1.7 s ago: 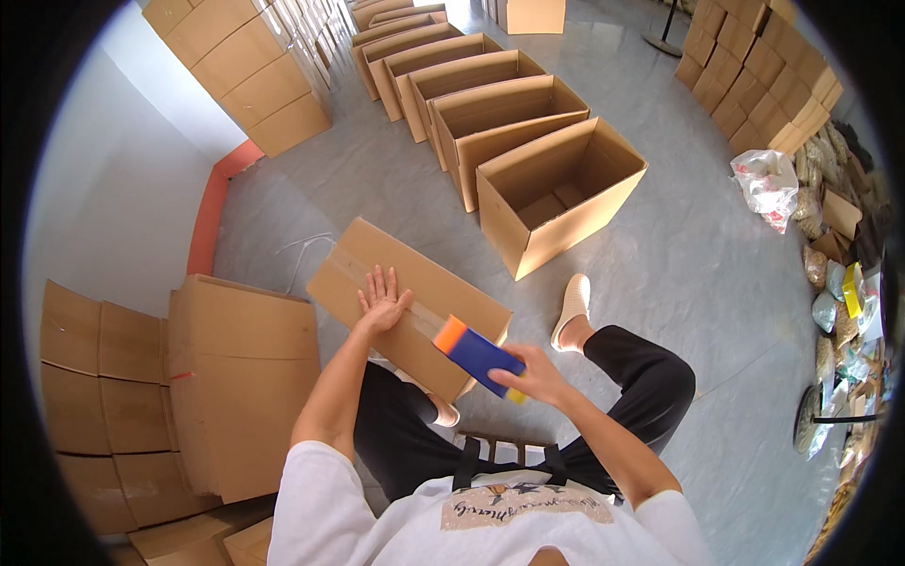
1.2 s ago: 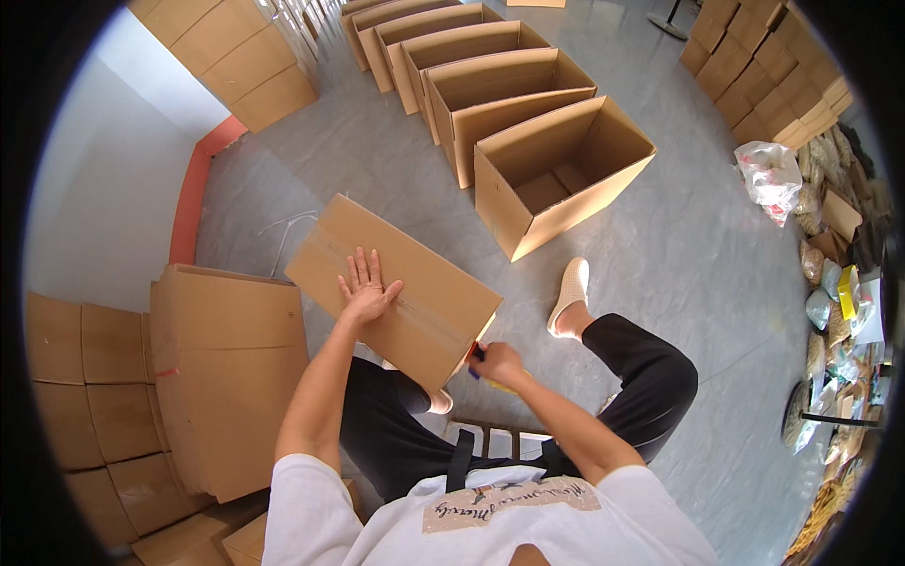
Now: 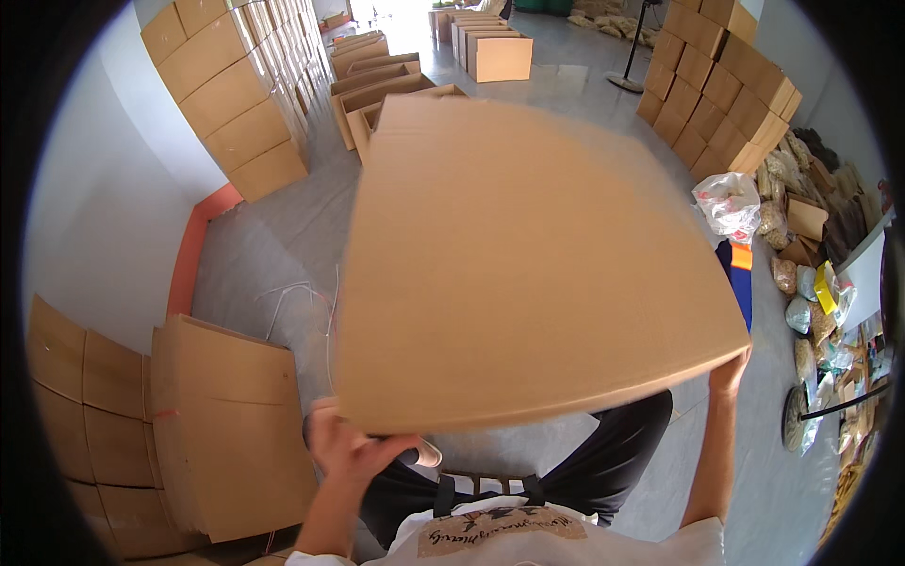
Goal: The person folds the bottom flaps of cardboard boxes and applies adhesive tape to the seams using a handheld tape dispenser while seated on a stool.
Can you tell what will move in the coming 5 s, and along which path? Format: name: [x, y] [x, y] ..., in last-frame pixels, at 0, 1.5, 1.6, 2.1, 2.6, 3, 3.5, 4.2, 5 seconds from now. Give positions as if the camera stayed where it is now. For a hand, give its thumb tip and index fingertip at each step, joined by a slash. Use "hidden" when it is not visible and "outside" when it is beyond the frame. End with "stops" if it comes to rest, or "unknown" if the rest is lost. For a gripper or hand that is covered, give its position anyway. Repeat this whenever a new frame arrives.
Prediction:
blue and orange tape dispenser: [738, 283] [618, 339] [617, 339] [610, 318] [531, 334] [477, 379] [503, 385] [575, 360] [529, 404]
cardboard box: [523, 269] [519, 270] [504, 251] [457, 185] stops
cardboard box: [235, 427] [235, 427] [235, 427] [235, 427] [235, 427] [235, 436] [264, 412] [442, 386] [439, 382]
cardboard box: [524, 241] [524, 241] [499, 174] [457, 122] stops
left hand: [412, 419]/[359, 391] [499, 266]/[506, 267] [481, 243]/[484, 245] [427, 225]/[412, 230] [215, 459]/[181, 452] [232, 477]/[200, 468] [251, 426]/[242, 417] [417, 387]/[434, 384] [376, 331]/[356, 320]
right hand: [740, 329]/[729, 316] [637, 342]/[638, 346] [634, 343]/[635, 347] [627, 318]/[628, 326] [547, 331]/[543, 329] [493, 369]/[488, 369] [536, 369]/[519, 375] [566, 384]/[583, 367] [515, 436]/[544, 403]

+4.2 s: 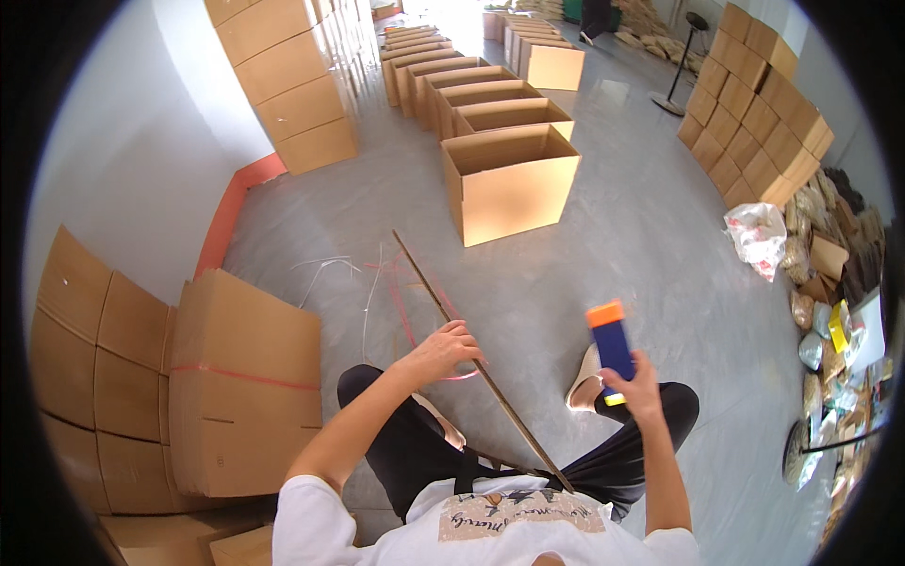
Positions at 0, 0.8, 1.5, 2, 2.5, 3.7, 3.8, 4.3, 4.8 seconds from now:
blue and orange tape dispenser: [612, 351] [564, 389] [596, 285] [577, 309] [583, 317] [603, 321] [575, 355] [559, 355] [479, 343]
cardboard box: [481, 365] [479, 361] [470, 355] [489, 363] [490, 362] [500, 370] [500, 380] [500, 379] [516, 381]
left hand: [462, 360]/[478, 359] [425, 305]/[405, 292] [413, 365]/[410, 355] [446, 395]/[445, 383] [411, 281]/[395, 266] [447, 361]/[418, 310] [451, 359]/[422, 316] [453, 329]/[432, 317] [456, 333]/[434, 318]
right hand: [602, 372]/[618, 359] [549, 417]/[576, 391] [568, 314]/[602, 294] [551, 340]/[586, 316] [556, 351]/[594, 335] [631, 320]/[617, 325] [601, 350]/[590, 351] [565, 359]/[565, 361] [488, 346]/[490, 346]

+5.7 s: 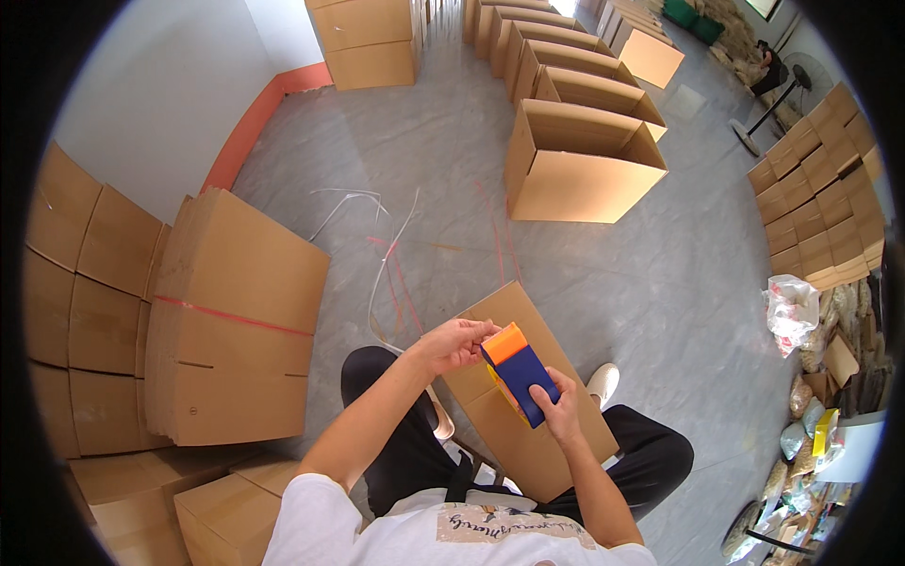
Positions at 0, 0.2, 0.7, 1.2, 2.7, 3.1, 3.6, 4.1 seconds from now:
blue and orange tape dispenser: [519, 374] [516, 374] [519, 383] [522, 391] [566, 455] [510, 416] [548, 412] [653, 375]
cardboard box: [523, 396] [523, 396] [523, 396] [515, 401] [477, 329] [478, 324] [471, 321] [556, 317]
left hand: [488, 326]/[496, 334] [488, 338]/[494, 342] [442, 265]/[437, 270] [462, 321]/[457, 334] [479, 308]/[451, 263] [481, 319]/[452, 263] [403, 226]/[376, 199] [464, 250]/[429, 219]
right hand: [529, 385]/[531, 381] [526, 388]/[527, 383] [527, 402]/[533, 394] [530, 405]/[533, 399] [574, 465]/[576, 464] [502, 407]/[516, 422] [563, 398]/[545, 402] [673, 366]/[655, 365]

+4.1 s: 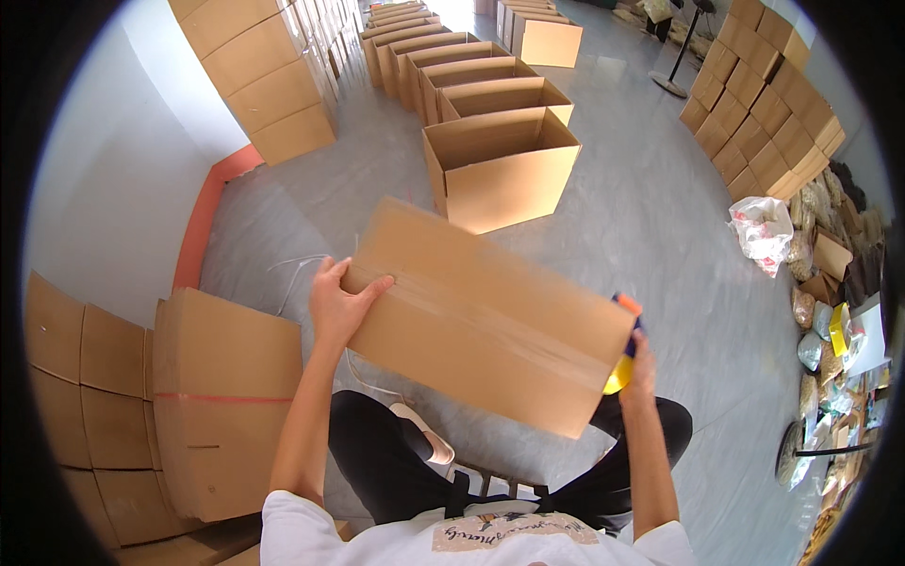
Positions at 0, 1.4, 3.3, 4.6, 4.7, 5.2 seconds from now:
blue and orange tape dispenser: [622, 344] [608, 354] [540, 361] [538, 384] [528, 384] [527, 391]
cardboard box: [484, 318] [537, 224] [517, 228] stops
bundle of flattened cardboard boxes: [226, 403] [226, 403] [226, 403] [221, 408] [220, 412] [300, 402]
red plastic strap: hidden [475, 219] [361, 456] [392, 540] stops
red plastic strap: [222, 399] [222, 399] [222, 399] [222, 399] [222, 399] [292, 379]
left hand: [386, 285]/[353, 266] [498, 240]/[479, 218] [382, 524]/[381, 523] [209, 445]/[188, 451] [211, 449]/[190, 455] [271, 416]/[256, 391]
right hand: [638, 329]/[623, 333] [626, 355]/[620, 354] [558, 340]/[547, 342] [560, 361]/[548, 367] [552, 363]/[540, 368] [553, 370]/[540, 377]

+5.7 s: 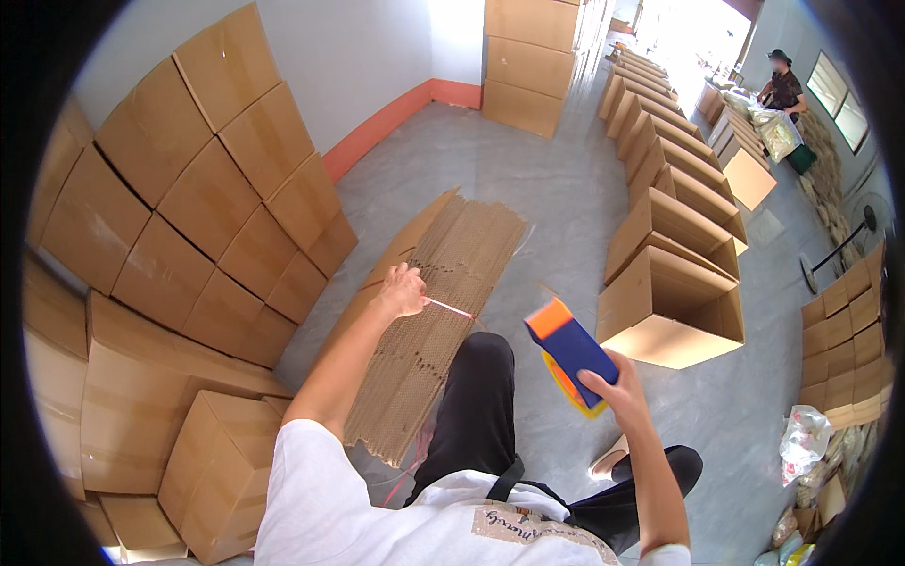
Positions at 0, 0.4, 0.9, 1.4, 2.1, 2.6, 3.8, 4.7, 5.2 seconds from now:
blue and orange tape dispenser: [571, 357] [479, 315] [468, 312] [458, 311] [458, 313] [463, 305] [607, 387] [615, 446] [617, 456]
bundle of flattened cardboard boxes: [424, 323] [420, 325] [418, 323] [415, 321] [414, 322] [414, 317] [405, 317] [312, 258] [356, 269]
red plastic strap: [441, 304] [433, 299] [431, 299] [424, 300] [420, 300] [422, 290] [364, 273] stops
left hand: [427, 298]/[420, 297] [426, 291]/[423, 296] [426, 290]/[423, 297] [418, 289]/[415, 295] [418, 288]/[413, 295] [415, 280]/[409, 290] [421, 411]/[418, 369] [311, 331]/[296, 291] [314, 298]/[286, 269]
right hand: [582, 374]/[585, 362] [465, 311]/[496, 314] [443, 298]/[467, 293] [432, 302]/[461, 294] [436, 305]/[464, 296] [448, 294]/[473, 296] [620, 383]/[615, 396] [628, 443]/[620, 447] [629, 455]/[620, 459]

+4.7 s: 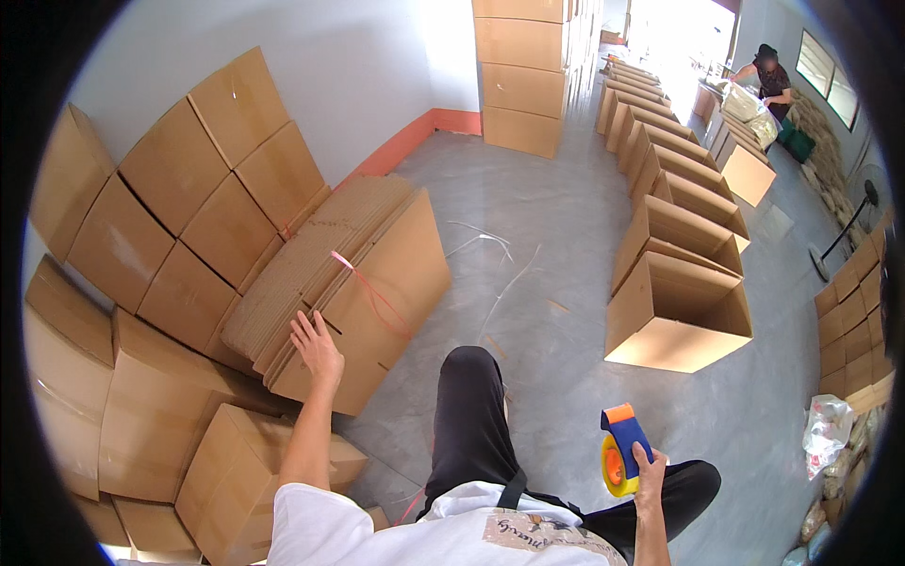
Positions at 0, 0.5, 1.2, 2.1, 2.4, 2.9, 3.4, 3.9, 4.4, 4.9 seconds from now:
blue and orange tape dispenser: [624, 449] [626, 459] [628, 464] [737, 492] [662, 456] [656, 453] [678, 443] [694, 515] [639, 469] [701, 406]
cardboard box: [371, 308] [364, 305] [391, 308] [596, 381] [588, 394] [598, 405] [600, 397] [602, 413] [610, 422] [616, 416]
bundle of flattened cardboard boxes: [328, 283] [362, 289] stops
left hand: [329, 351]/[314, 313] [332, 320]/[305, 295] [351, 314]/[344, 307] [561, 330]/[567, 332] [582, 368]/[580, 368] [571, 375]/[573, 334] [537, 318]/[532, 271] [538, 328]/[567, 310] [531, 411]/[552, 389] [573, 391]/[576, 331]
right hand: [636, 444]/[629, 450] [638, 456]/[630, 461] [640, 465]/[627, 470] [733, 511]/[731, 497] [643, 470]/[670, 460] [628, 471]/[661, 460] [655, 454]/[678, 457] [676, 521]/[683, 524] [633, 478]/[634, 479] [727, 410]/[709, 408]

